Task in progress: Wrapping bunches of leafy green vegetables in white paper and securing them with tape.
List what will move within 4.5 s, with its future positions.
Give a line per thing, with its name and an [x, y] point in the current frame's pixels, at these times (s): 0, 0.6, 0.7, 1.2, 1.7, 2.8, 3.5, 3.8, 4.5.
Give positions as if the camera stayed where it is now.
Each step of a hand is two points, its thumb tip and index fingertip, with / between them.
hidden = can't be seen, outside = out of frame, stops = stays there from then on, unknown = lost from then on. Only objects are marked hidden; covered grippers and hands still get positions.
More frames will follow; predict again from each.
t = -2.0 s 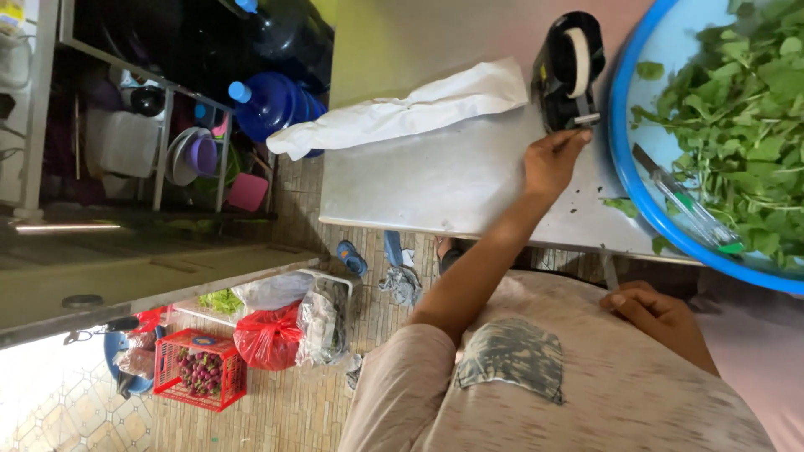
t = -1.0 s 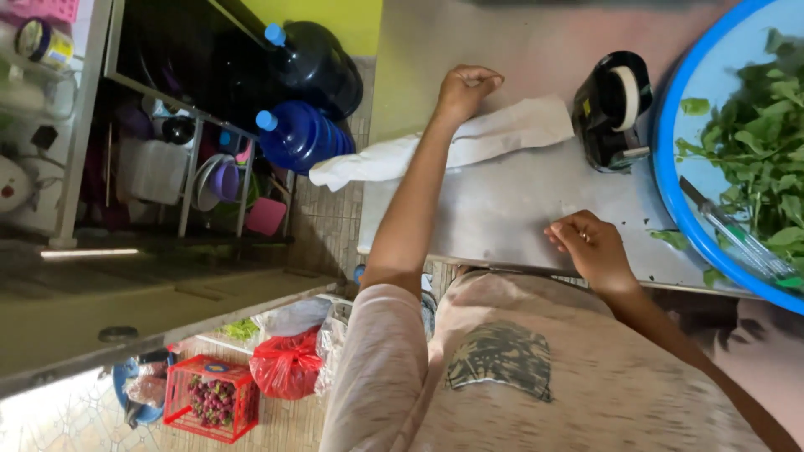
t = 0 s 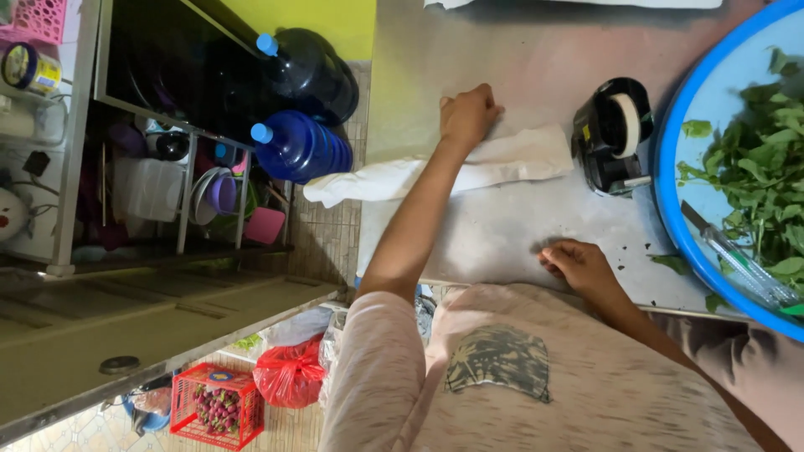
white paper-wrapped vegetable bundle: [455, 172] [437, 174] [437, 174] [456, 175] [458, 204] [454, 167] [486, 169] [490, 173] [491, 178]
strip of clear tape: [525, 188] [527, 208] [527, 208] [524, 186] hidden hidden hidden hidden hidden
left hand: [498, 108]/[491, 107] [495, 175]/[496, 142] [493, 172]/[492, 144] [494, 185]/[507, 150] [498, 233]/[514, 194] [505, 170]/[494, 136] [514, 145]/[512, 111] [515, 100]/[519, 99] [515, 75]/[540, 101]
right hand: [545, 248]/[542, 254] [543, 253]/[542, 257] [542, 251]/[541, 255] [544, 217]/[543, 216] [548, 138]/[543, 132] [606, 96]/[600, 96] [560, 124]/[580, 82] [568, 137]/[581, 95] [567, 142]/[576, 101]

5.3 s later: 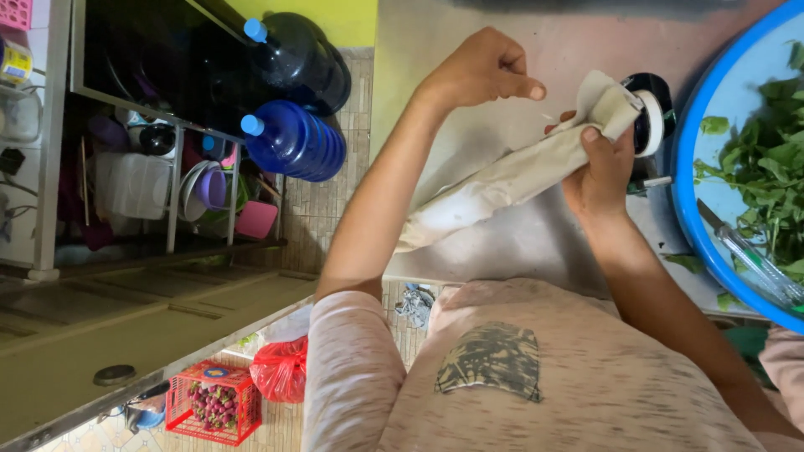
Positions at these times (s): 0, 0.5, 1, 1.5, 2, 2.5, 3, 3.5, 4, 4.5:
white paper-wrapped vegetable bundle: [513, 180] [502, 176] [499, 171] [530, 145] [507, 151] [505, 159] [520, 151] [488, 161] [483, 175] [491, 180]
strip of clear tape: [548, 117] hidden hidden hidden [563, 108] [557, 103] hidden hidden hidden hidden
left hand: [544, 94]/[508, 88] [589, 153]/[587, 151] [606, 190]/[588, 165] [562, 133]/[549, 101] [546, 116]/[526, 77] [553, 123]/[557, 97] [578, 129]/[569, 83] [583, 143]/[563, 91] [585, 135]/[587, 116] [484, 202]/[490, 149]
right hand: [583, 129]/[606, 94] [601, 113]/[595, 91] [598, 102]/[596, 82] [620, 106]/[594, 63] [587, 109]/[590, 113] [572, 91]/[570, 92] [586, 87]/[595, 73] [610, 96]/[629, 75] [598, 140]/[614, 103] [606, 148]/[615, 136]

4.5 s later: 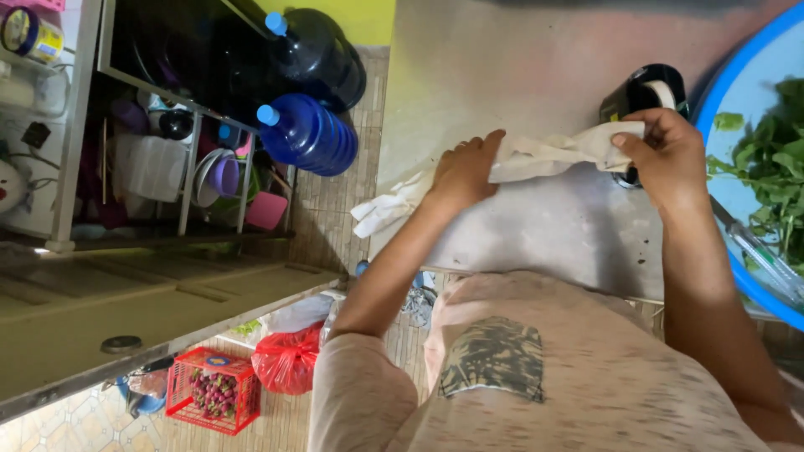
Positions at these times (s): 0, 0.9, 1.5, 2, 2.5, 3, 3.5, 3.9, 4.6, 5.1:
white paper-wrapped vegetable bundle: [500, 163] [476, 137] [473, 150] [479, 148] [469, 131] stops
left hand: [492, 187]/[500, 135] [523, 201]/[513, 167] [562, 196]/[549, 200] [558, 180]/[528, 181] [531, 167]/[519, 171] [647, 219]/[645, 187] [660, 176]/[643, 158] [657, 169]/[642, 158] [676, 171]/[664, 176] [669, 202]/[670, 187]
right hand: [618, 136]/[627, 123] [587, 188]/[596, 184] [570, 198]/[558, 199] [544, 214]/[541, 210] [611, 225]/[612, 237] [686, 145]/[684, 161] [665, 153]/[670, 154] [723, 335]/[706, 339] [740, 372]/[734, 382] [718, 360]/[708, 372]

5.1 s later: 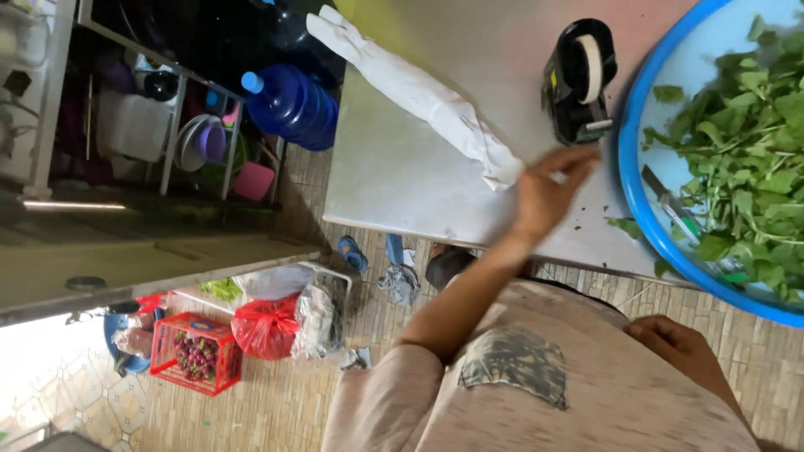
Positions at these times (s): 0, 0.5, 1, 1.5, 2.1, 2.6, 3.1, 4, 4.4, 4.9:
white paper-wrapped vegetable bundle: [417, 93] [417, 93] [417, 93] [417, 93] [425, 99] [433, 98] [401, 132] [367, 139] [399, 124] [416, 86]
strip of clear tape: [612, 239] [460, 138] [450, 150] [442, 156] [432, 169] [437, 164] hidden hidden hidden hidden
left hand: [593, 166]/[595, 152] [472, 26]/[477, 27] [494, 67]/[495, 70] [485, 97]/[491, 73] [432, 131]/[461, 105] [434, 122]/[445, 93] [409, 166]/[427, 119] [393, 114]/[389, 126] [411, 114]/[421, 101] [425, 65]/[426, 45]
right hand: [633, 324]/[625, 336] [448, 237]/[441, 253] [413, 221]/[404, 225] [403, 220]/[396, 227] [402, 222]/[397, 225] [416, 203]/[410, 203] [497, 132]/[495, 132] [429, 98]/[427, 81] [372, 153]/[361, 147] [404, 169]/[388, 166]

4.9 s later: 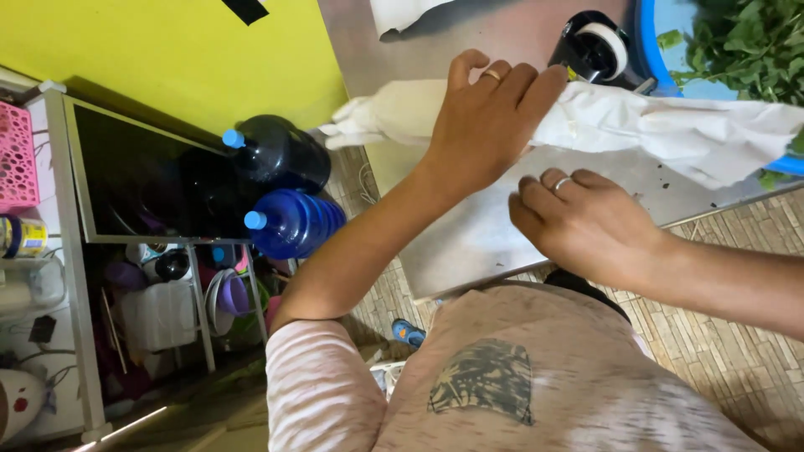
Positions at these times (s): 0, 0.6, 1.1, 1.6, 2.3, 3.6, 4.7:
white paper-wrapped vegetable bundle: [553, 116] [558, 110] [569, 127] [512, 122] [530, 99] [622, 33] [627, 60]
left hand: [528, 100]/[551, 75] [542, 115]/[553, 77] [544, 149]/[563, 99] [525, 133]/[553, 104] [515, 111]/[587, 89] [650, 73]/outside outside
right hand: [553, 202]/[535, 208] [562, 149]/[555, 157] [571, 149]/[570, 162] [635, 86]/[630, 74] [590, 58]/[594, 43] [633, 31]/outside [605, 76]/[611, 34]

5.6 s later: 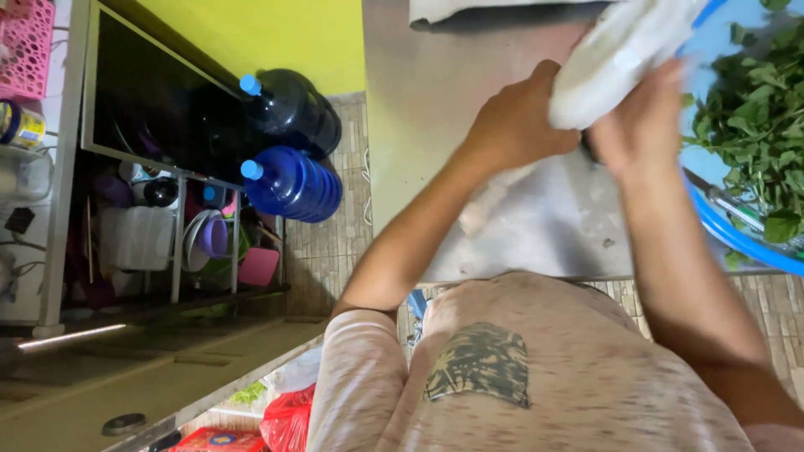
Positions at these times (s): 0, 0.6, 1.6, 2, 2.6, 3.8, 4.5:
white paper-wrapped vegetable bundle: [578, 107] [570, 117] [480, 121] [481, 129] [472, 134] stops
strip of clear tape: hidden hidden hidden hidden hidden [653, 236] [630, 233]
left hand: [577, 139]/[564, 81] [513, 200]/[525, 139] [423, 206]/[417, 177] [426, 196]/[410, 150] [624, 160]/[618, 143] [633, 149]/[630, 149] [590, 153]/[590, 140]
right hand: [691, 57]/[633, 2] [646, 65]/[612, 31] [482, 142]/[489, 139] [694, 90]/[689, 91] [636, 125]/[630, 126] [683, 326]/[671, 343] [663, 298]/[653, 316]

